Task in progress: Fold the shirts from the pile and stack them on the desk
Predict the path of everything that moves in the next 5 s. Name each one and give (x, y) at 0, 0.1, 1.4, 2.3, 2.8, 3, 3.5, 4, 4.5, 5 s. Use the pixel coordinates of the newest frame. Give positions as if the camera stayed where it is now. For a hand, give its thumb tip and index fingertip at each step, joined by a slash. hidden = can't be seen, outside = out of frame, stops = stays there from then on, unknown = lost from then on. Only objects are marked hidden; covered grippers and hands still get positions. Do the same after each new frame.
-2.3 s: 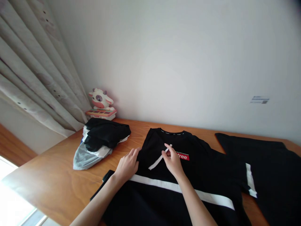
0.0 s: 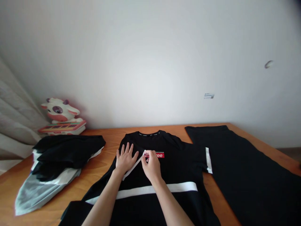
black T-shirt with white trim and red logo: (148, 182) (148, 181) (153, 176) (152, 179) stops
left hand: (137, 152)/(132, 144) (137, 152)/(132, 144) (138, 150)/(134, 143) (152, 159)/(157, 153) (162, 161)/(165, 158) (160, 155)/(165, 155) (162, 159)/(166, 153) (168, 173)/(172, 159) (158, 154)/(159, 151) (151, 153)/(153, 149)
right hand: (145, 156)/(144, 154) (147, 156)/(145, 155) (200, 150)/(206, 152) (183, 169)/(176, 164) (179, 176)/(175, 172) (179, 175)/(176, 171) (176, 171)/(175, 171) (181, 145)/(177, 143) (169, 145)/(170, 139) (171, 140)/(170, 138)

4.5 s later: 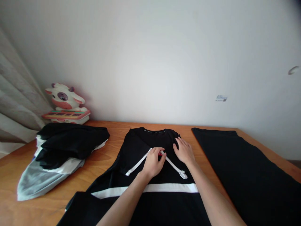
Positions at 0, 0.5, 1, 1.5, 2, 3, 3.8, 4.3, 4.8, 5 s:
black T-shirt with white trim and red logo: (158, 179) (158, 178) (151, 177) (156, 184) (153, 183) (156, 201) (156, 215) (154, 206) (148, 207) (151, 218)
left hand: (164, 153)/(165, 150) (157, 151)/(159, 147) (182, 182)/(184, 174) (164, 153)/(165, 156) (141, 166)/(141, 166) (81, 214)/(68, 215) (79, 204)/(80, 200) (101, 177)/(94, 171) unknown
right hand: (175, 144)/(175, 139) (177, 140)/(175, 137) (174, 142)/(174, 138) (168, 152)/(173, 145) (169, 153)/(171, 155) (216, 220)/(219, 225) outside (217, 200)/(213, 189) outside outside/(237, 225)

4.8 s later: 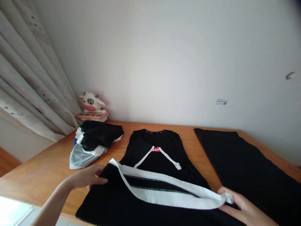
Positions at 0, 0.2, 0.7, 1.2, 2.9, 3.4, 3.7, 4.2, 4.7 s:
black T-shirt with white trim and red logo: (155, 182) (157, 184) (157, 181) (165, 180) (163, 158) (158, 177) (160, 178) (158, 176) (157, 165)
right hand: (219, 204)/(218, 202) (225, 200)/(221, 195) (205, 189)/(201, 182) (230, 180)/(226, 178) (210, 175)/(211, 181) (201, 184)/(200, 174) (162, 153)/(161, 148) (182, 148)/(188, 144) (183, 149)/(189, 146)

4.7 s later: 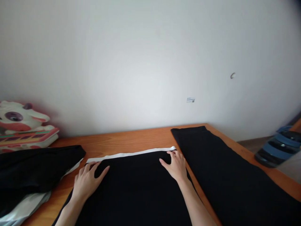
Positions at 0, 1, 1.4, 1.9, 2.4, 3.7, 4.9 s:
black T-shirt with white trim and red logo: (134, 191) (160, 206) (221, 171) (243, 180) (245, 184) (204, 173) (204, 173)
black T-shirt with grey graphic print: (35, 171) (35, 171) (35, 171) (35, 171) (35, 171) (35, 171) (133, 163)
left hand: (106, 167)/(101, 163) (125, 153)/(123, 150) (186, 106)/(181, 101) outside/(231, 212) outside/(242, 222) (88, 183)/(89, 179) (112, 183)/(115, 180)
right hand: (163, 158)/(168, 153) (201, 196)/(196, 192) (252, 168)/(248, 166) (266, 183)/(271, 180) (278, 176)/(279, 172) (148, 172)/(151, 164) (145, 171)/(149, 156)

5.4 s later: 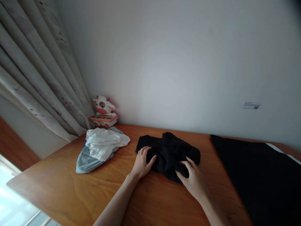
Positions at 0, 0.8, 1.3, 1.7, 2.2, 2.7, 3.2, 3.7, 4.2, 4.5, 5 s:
black T-shirt with grey graphic print: (168, 155) (168, 158) (166, 165) (168, 168) (168, 171) (170, 166) (166, 176) (168, 182) (177, 181) (177, 183) (176, 192)
left hand: (155, 157)/(152, 148) (137, 143)/(140, 142) (151, 155)/(144, 144) (139, 148)/(134, 141) (166, 177)/(163, 163) (152, 165)/(160, 161) (154, 173)/(159, 163) (154, 176)/(157, 170) (149, 174)/(156, 168) (156, 172)/(156, 169) (145, 153)/(149, 155)
right hand: (178, 169)/(180, 162) (230, 162)/(204, 153) (186, 165)/(189, 160) (202, 159)/(197, 165) (181, 167)/(183, 156) (215, 158)/(208, 161) (185, 168)/(185, 180) (180, 162)/(182, 167) (193, 156)/(198, 153) (196, 174)/(201, 174) (185, 176)/(186, 177)

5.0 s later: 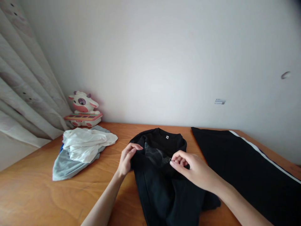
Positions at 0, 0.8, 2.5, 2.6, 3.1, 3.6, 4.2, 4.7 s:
black T-shirt with grey graphic print: (165, 176) (155, 156) (159, 175) (160, 177) (150, 171) (149, 170) (148, 171) (153, 176)
left hand: (134, 149)/(138, 151) (104, 143)/(108, 160) (120, 168)/(117, 169) (127, 158)/(126, 158) (135, 153)/(130, 145) (131, 153)/(126, 145) (136, 156)/(136, 152) (129, 150)/(129, 147)
right hand: (172, 164)/(173, 165) (211, 148)/(211, 151) (203, 183)/(210, 187) (205, 182)/(217, 192) (178, 160)/(180, 156) (216, 157)/(220, 158) (190, 175)/(190, 176) (197, 172)/(194, 171)

